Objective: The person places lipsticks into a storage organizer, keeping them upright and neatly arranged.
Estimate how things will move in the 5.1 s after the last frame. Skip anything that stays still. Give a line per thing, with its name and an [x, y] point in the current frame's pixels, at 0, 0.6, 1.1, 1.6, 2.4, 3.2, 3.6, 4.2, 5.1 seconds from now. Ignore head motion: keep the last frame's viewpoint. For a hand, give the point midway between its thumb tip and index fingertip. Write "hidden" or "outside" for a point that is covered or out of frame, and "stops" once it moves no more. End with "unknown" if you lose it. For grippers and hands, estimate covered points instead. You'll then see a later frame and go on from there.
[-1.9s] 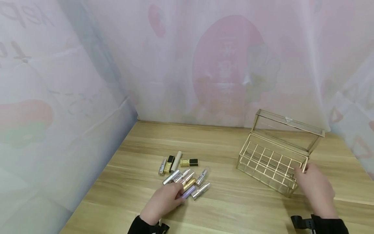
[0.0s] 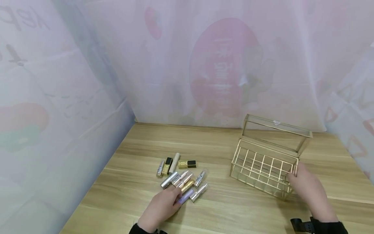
gold-framed glass lipstick organizer: [266, 164] [263, 166] [261, 167] [258, 168] [254, 172] stops
purple lipstick: [185, 197] [185, 197] [186, 197] [187, 197] [187, 197] [188, 196] [190, 185] [195, 172] [207, 166]
left hand: [177, 201] [179, 198] [181, 197] [182, 199] [181, 200] [183, 194] [185, 182] [193, 171] [203, 161]
right hand: [287, 171] [283, 174] [281, 175] [278, 175] [274, 176] stops

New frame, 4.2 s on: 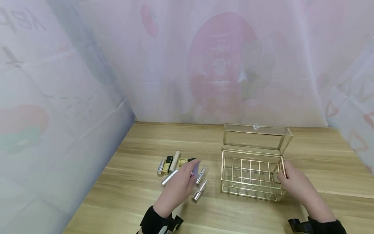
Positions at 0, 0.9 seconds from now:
purple lipstick: [195, 169] [206, 163]
left hand: [193, 168] [202, 159]

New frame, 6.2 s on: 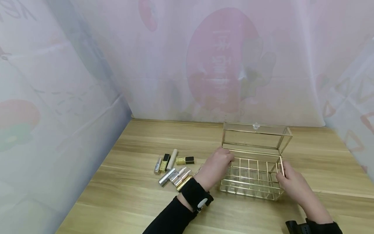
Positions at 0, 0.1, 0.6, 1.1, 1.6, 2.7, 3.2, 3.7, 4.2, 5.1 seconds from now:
left hand: [227, 162] [226, 162] [226, 161] [225, 161] [225, 161] [225, 166] [222, 168] [209, 167] [201, 178] [200, 184]

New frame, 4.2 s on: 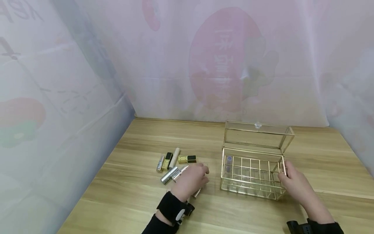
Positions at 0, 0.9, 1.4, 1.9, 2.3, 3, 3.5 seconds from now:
rose-silver lipstick with dark red end: [197, 192] hidden hidden hidden [210, 176] [210, 169] [213, 169]
left hand: [203, 177] [202, 182] [203, 182] [202, 177] [206, 175] [208, 168] [210, 163]

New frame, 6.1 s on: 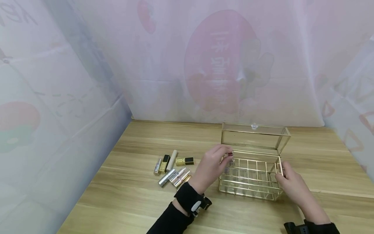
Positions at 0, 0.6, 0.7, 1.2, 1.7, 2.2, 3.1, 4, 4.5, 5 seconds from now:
left hand: [227, 155] [231, 155] [232, 155] [232, 158] [233, 158] [233, 159] [233, 161] [232, 161] [231, 163] [229, 164]

